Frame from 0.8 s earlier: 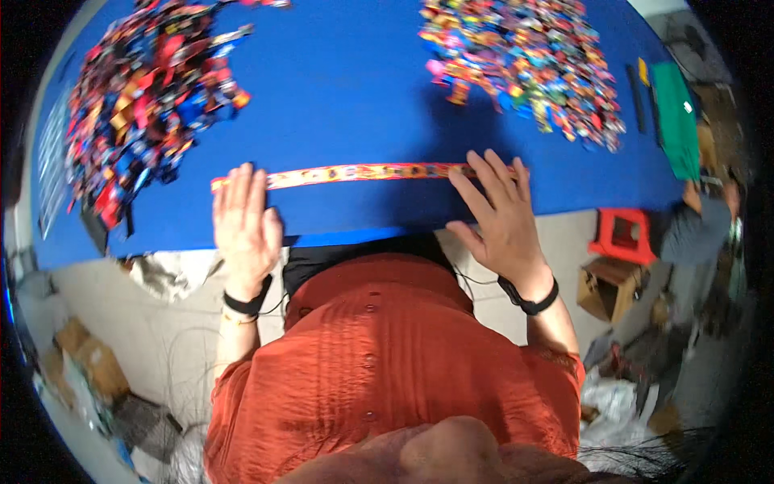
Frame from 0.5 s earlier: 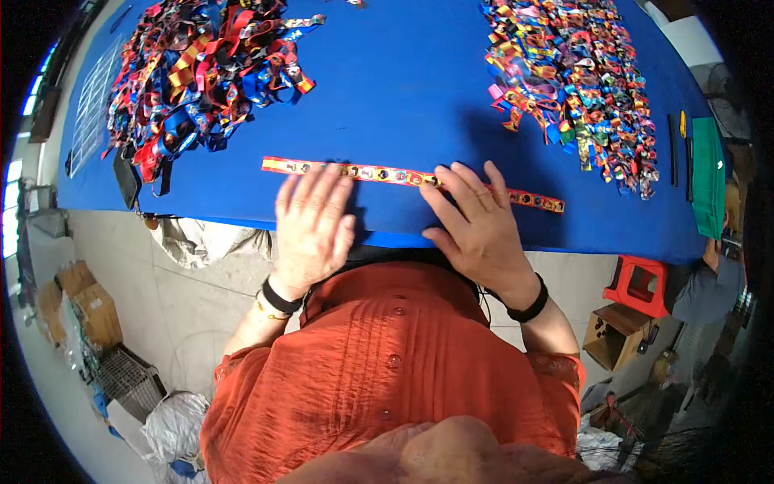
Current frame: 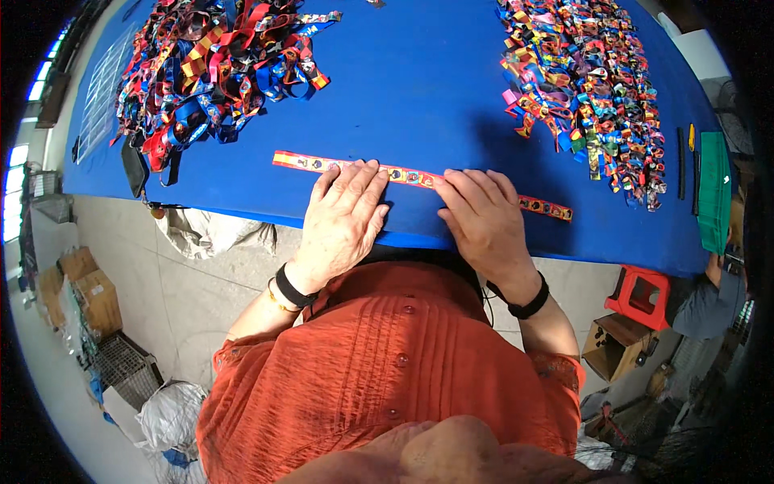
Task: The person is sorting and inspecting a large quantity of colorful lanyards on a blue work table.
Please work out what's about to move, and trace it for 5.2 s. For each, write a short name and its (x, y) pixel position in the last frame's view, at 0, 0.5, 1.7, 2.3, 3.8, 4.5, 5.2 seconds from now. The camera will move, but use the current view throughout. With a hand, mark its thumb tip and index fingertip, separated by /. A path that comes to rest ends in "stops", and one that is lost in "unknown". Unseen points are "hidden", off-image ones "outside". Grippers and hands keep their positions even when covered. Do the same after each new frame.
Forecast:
left hand: (383, 209)/(385, 174) (343, 201)/(347, 168) (311, 214)/(356, 165) (318, 207)/(355, 166) (322, 206)/(361, 164) (320, 204)/(361, 164) (348, 192)/(362, 162)
right hand: (446, 215)/(442, 184) (513, 225)/(511, 199) (489, 236)/(503, 199) (487, 235)/(501, 197) (489, 234)/(502, 198) (484, 235)/(500, 198) (492, 207)/(501, 193)

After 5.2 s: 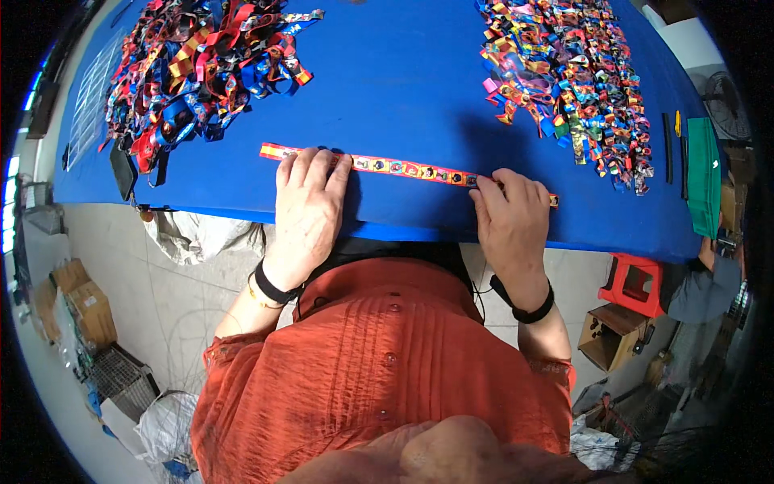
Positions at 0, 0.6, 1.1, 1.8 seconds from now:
red and yellow patterned lanyard: (409, 169) (410, 165) (411, 161) (400, 115)
left hand: (332, 185)/(345, 154) (344, 171)/(344, 169) (345, 171)/(346, 161) (361, 101)/(365, 99)
right hand: (477, 195)/(485, 180) (391, 170)/(392, 160) (376, 153)/(378, 148) (379, 90)/(383, 84)

